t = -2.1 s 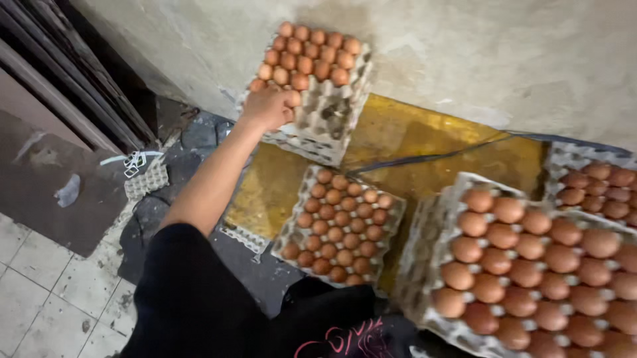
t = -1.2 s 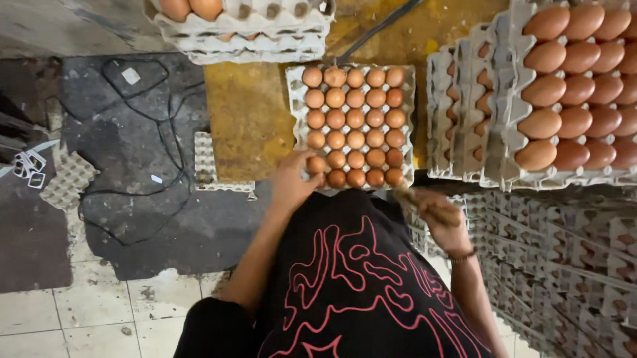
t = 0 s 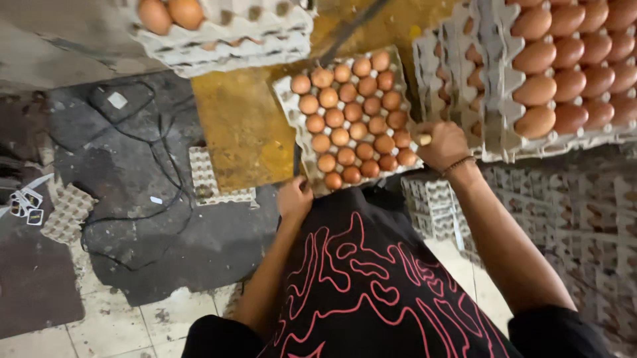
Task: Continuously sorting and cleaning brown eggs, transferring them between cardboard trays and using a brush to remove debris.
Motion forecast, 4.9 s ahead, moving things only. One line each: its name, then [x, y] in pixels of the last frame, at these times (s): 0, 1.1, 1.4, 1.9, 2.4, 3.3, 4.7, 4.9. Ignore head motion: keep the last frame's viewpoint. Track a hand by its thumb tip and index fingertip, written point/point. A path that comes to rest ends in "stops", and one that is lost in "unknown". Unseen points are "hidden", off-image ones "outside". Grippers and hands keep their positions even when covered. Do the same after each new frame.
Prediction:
wooden-handled brush: [421, 138] [428, 136] [332, 147] [311, 144] [323, 140] [401, 84] [400, 35] [398, 28]
left hand: [311, 188]/[307, 184] [304, 175]/[302, 171] [304, 173]/[300, 171] [304, 177]/[301, 171] stops
right hand: [420, 146]/[416, 137] [415, 142]/[415, 132] [344, 153]/[342, 145] [311, 154]/[305, 146] [323, 147]/[316, 144] [394, 101]/[402, 96] [398, 24]/[393, 28] [383, 39]/[378, 38]

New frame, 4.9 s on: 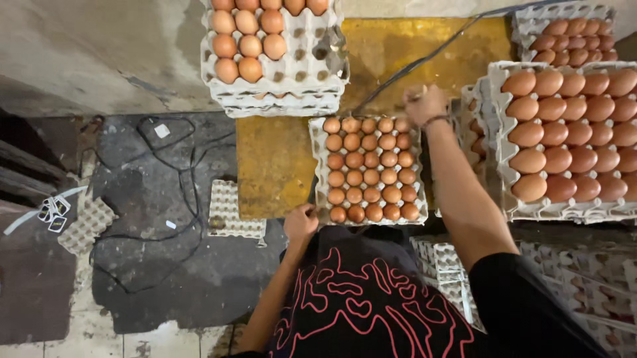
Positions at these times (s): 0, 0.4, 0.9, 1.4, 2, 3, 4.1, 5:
wooden-handled brush: [415, 95] [391, 99] [374, 113] [329, 115] [382, 136] [423, 219] [422, 219] [438, 241]
cracked brown egg: [351, 141] [351, 141] [351, 141] [351, 141] [351, 141] [350, 142] [353, 140] [387, 119]
left hand: [318, 214]/[318, 210] [319, 213]/[318, 210] [318, 214]/[319, 211] [319, 213]/[318, 209] [319, 215]/[319, 210] [361, 152]/[344, 139] [362, 151]/[347, 135] [393, 136]/[389, 109]
right hand: [402, 103]/[398, 102] [391, 100]/[385, 99] [382, 108]/[380, 111] [325, 119]/[325, 120] [388, 139]/[390, 138] [420, 228]/[420, 232] [418, 228]/[418, 229] [438, 251]/[433, 250]

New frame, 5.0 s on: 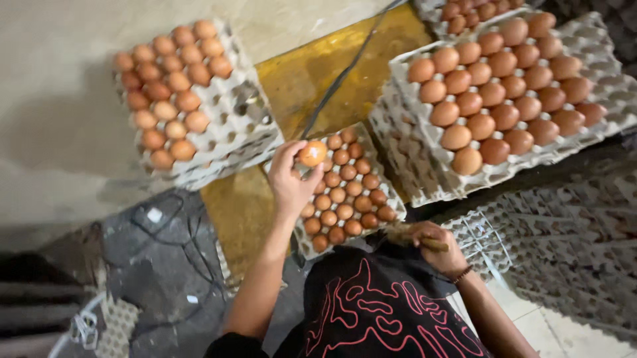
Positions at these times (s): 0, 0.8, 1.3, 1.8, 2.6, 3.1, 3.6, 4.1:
wooden-handled brush: [415, 238] hidden hidden hidden [393, 173] [396, 179] [394, 179] [389, 182]
cracked brown egg: [313, 153] outside outside stops
left hand: [321, 168]/[306, 148] outside [442, 11]/outside outside [274, 269]/[272, 269] [268, 285]/[263, 282] [271, 287]/[267, 281] [272, 284]/[268, 275]
right hand: [419, 247]/[414, 248] [522, 253]/[512, 256] unknown

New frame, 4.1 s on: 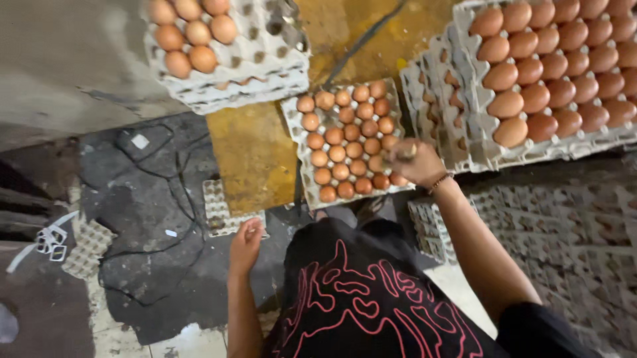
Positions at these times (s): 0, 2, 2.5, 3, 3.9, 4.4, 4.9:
wooden-handled brush: [398, 155] hidden hidden [236, 161] stops
empty cardboard egg tray: [633, 87] [633, 87] [620, 79] [625, 84] hidden hidden outside
right hand: [392, 163]/[394, 156] [613, 180]/[619, 177] outside outside unknown

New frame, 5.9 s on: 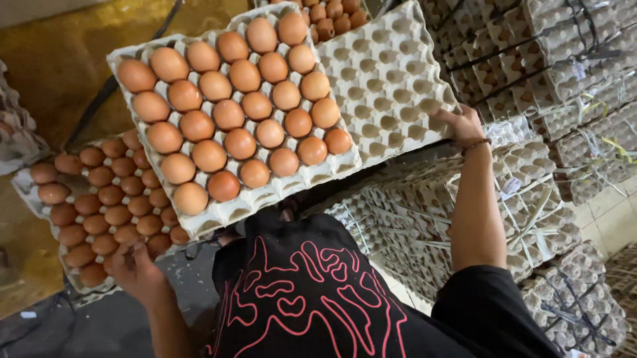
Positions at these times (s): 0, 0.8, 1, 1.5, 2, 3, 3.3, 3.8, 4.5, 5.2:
empty cardboard egg tray: [383, 85] [572, 39] [534, 51] [525, 89] [550, 94] [569, 91] [578, 106] outside outside [612, 103]
empty cardboard egg tray: hidden [496, 51] [469, 61] [436, 79] [462, 78] [477, 69] [489, 67] [537, 92] [526, 81] [520, 46]
left hand: [137, 249]/[132, 243] [145, 213]/[144, 198] [282, 194]/[284, 141] [485, 191]/[443, 80] [490, 211]/[484, 150] [536, 159]/[511, 77] [523, 156]/[517, 89] [593, 129]/[636, 94] [534, 174]/[542, 135] [579, 120]/[558, 108]
right hand: [436, 118]/[441, 117] [587, 121]/[567, 82] [544, 139]/[524, 106] [487, 148]/[504, 138] [496, 193]/[494, 202] [467, 190]/[473, 204] [497, 199]/[498, 210] [593, 189]/[580, 196] [564, 180]/[550, 194] [479, 185]/[486, 198]

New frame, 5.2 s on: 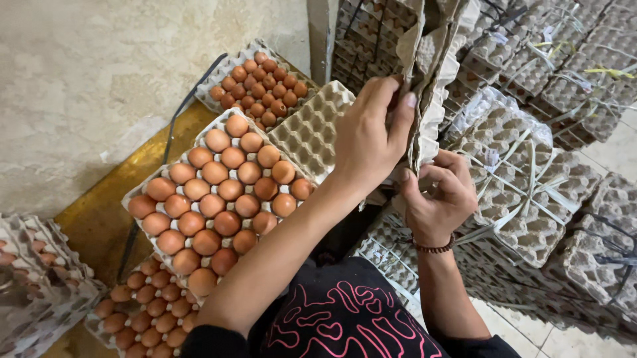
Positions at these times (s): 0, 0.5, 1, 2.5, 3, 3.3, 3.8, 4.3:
empty cardboard egg tray: [441, 80] [506, 107] [591, 191] [556, 192] [567, 197] [583, 185] [421, 119] [305, 173]
empty cardboard egg tray: [413, 55] [322, 73] [316, 83] [342, 142] [342, 142] [342, 142] hidden hidden
left hand: [411, 104]/[403, 101] [267, 74]/[273, 71] [287, 35]/[288, 43] [90, 325]/[93, 319] unknown
right hand: [402, 175]/[416, 182] [531, 191]/[518, 198] [583, 215]/[579, 225] [393, 207]/[393, 208] [571, 241]/[580, 268] [579, 234]/[573, 250] [499, 170]/[498, 156] [398, 168]/[376, 150]

